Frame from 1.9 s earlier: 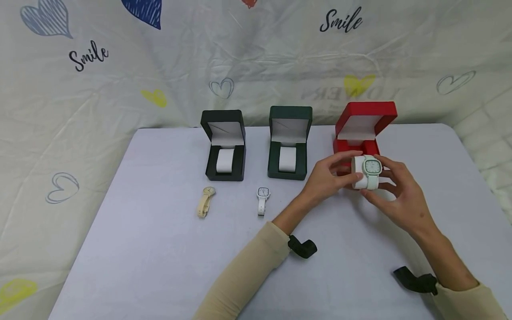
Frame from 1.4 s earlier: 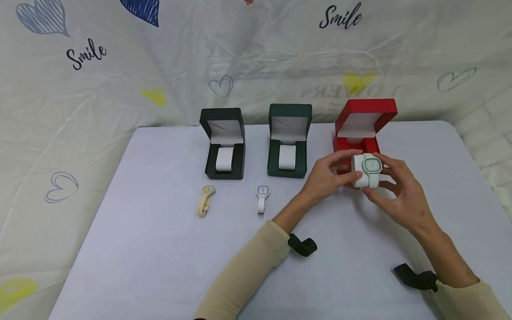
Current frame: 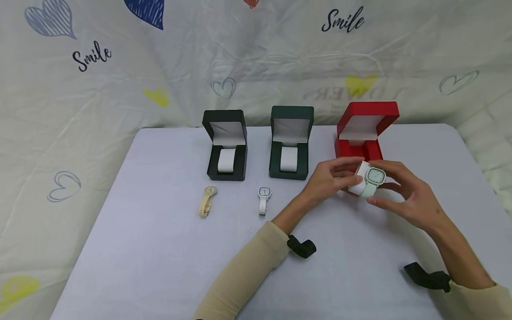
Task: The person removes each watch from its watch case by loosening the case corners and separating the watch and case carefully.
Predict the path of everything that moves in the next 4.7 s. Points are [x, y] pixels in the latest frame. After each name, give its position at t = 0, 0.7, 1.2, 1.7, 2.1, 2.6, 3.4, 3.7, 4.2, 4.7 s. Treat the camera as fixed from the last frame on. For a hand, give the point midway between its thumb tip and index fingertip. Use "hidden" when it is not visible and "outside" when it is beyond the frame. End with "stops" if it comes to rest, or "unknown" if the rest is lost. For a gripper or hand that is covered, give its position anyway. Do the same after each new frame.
mint green watch: [374, 178] [375, 178] [377, 178] [377, 179] [378, 179] [378, 180] [379, 180] [378, 181] [385, 178] [390, 175]
right hand: [379, 183] [377, 183] [376, 183] [377, 182] [379, 183] [379, 183] [379, 183] [379, 183] [389, 173] [396, 171]

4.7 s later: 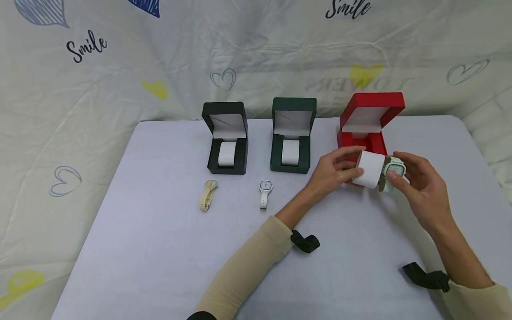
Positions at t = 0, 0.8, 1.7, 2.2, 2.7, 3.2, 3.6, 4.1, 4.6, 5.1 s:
mint green watch: [394, 170] [398, 166] [400, 163] [400, 160] [398, 156] [395, 154] [392, 154] [391, 153] stops
white watch cushion: [369, 169] [372, 163] [374, 156] [374, 152] [373, 150] [372, 149] [371, 149] stops
left hand: [372, 160] [373, 155] [375, 154] [377, 154] [375, 151] [373, 151] [373, 150] [372, 148] stops
right hand: [401, 165] [401, 166] [403, 162] [403, 159] [401, 155] [398, 152] [395, 151] [393, 149] stops

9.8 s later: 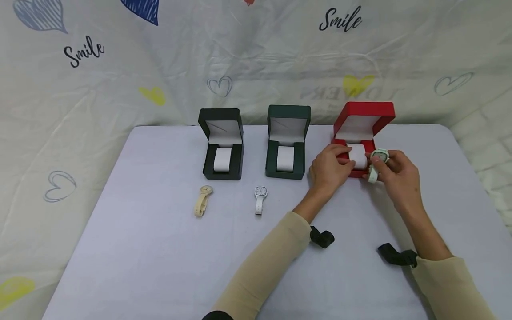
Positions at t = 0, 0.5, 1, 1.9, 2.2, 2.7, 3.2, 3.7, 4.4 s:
mint green watch: [378, 158] [379, 159] [382, 161] [379, 170] [378, 173] [371, 179] [369, 181] [366, 189] [362, 199]
left hand: [361, 154] [359, 155] [360, 154] [371, 167] [374, 173] [373, 177] [371, 180] [368, 188] [364, 198]
right hand: [383, 157] [383, 158] [386, 160] [384, 169] [385, 173] [380, 177] [381, 179] [378, 187] [373, 197]

